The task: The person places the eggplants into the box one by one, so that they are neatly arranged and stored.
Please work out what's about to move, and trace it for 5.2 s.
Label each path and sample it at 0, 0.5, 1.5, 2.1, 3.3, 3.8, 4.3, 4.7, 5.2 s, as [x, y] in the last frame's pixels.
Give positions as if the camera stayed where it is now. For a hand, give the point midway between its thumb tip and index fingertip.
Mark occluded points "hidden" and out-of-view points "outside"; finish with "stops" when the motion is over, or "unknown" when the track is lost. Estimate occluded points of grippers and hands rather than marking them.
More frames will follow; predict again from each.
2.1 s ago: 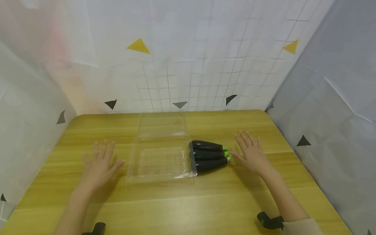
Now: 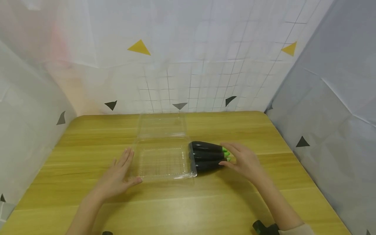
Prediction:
dark purple eggplant: [210, 166] [210, 166] [211, 167] [222, 165] [207, 150] [202, 149] [193, 147] [185, 146] [177, 144]
right hand: [224, 155] [219, 160] [219, 168] [232, 166] [217, 153] [211, 151] [203, 149] [196, 148] [187, 146]

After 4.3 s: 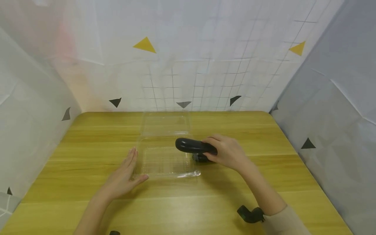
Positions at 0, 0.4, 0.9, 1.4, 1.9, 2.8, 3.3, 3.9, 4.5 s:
dark purple eggplant: [197, 147] [190, 145] [181, 143] [173, 142] [166, 145] [167, 150] stops
right hand: [207, 149] [200, 147] [191, 145] [182, 144] [175, 146] [176, 151] [179, 149] [192, 152] [204, 151]

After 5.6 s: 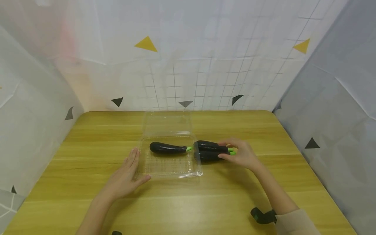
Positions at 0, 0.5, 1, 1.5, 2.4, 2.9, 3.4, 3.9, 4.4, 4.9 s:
dark purple eggplant: [213, 156] [213, 156] [214, 155] [215, 156] [221, 151] [219, 149] [211, 146] [202, 144] [195, 143] [186, 142]
right hand: [222, 151] [222, 156] [222, 158] [224, 159] [232, 155] [228, 153] [220, 150] [213, 149] [205, 147] [198, 146]

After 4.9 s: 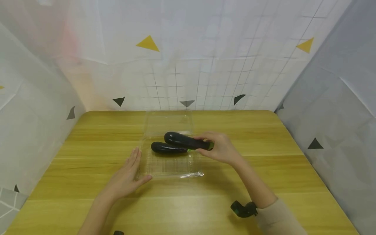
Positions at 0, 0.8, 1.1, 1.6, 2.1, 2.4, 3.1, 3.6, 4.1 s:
dark purple eggplant: [188, 142] [178, 147] [173, 150] [169, 153] [169, 157] stops
right hand: [199, 146] [189, 149] [185, 152] [181, 156] [179, 158] [179, 159] [181, 158] [185, 154] [196, 152]

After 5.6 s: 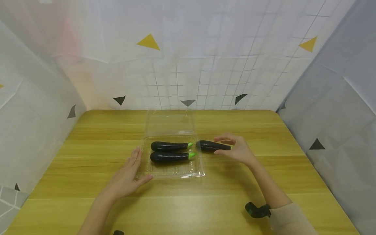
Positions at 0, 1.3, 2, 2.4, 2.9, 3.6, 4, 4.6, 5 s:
dark purple eggplant: [214, 146] [215, 146] [215, 147] [218, 145] [218, 141] [213, 139] [209, 139] [202, 139] [196, 140]
right hand: [219, 147] [221, 146] [222, 150] [226, 148] [226, 145] [222, 143] [218, 143] [210, 142] [205, 144]

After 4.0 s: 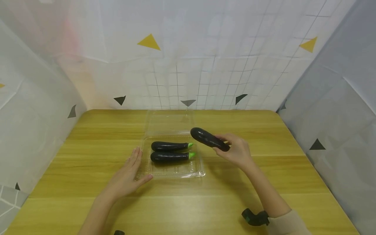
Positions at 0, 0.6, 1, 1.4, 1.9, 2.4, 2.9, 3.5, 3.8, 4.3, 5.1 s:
dark purple eggplant: [210, 139] [202, 139] [196, 140] [191, 141] [187, 142] [182, 145] [177, 148] [170, 153] [167, 158] [168, 163] [170, 167]
right hand: [219, 143] [210, 142] [205, 144] [200, 144] [196, 146] [191, 148] [184, 151] [178, 156] [176, 159] [178, 164] [178, 167]

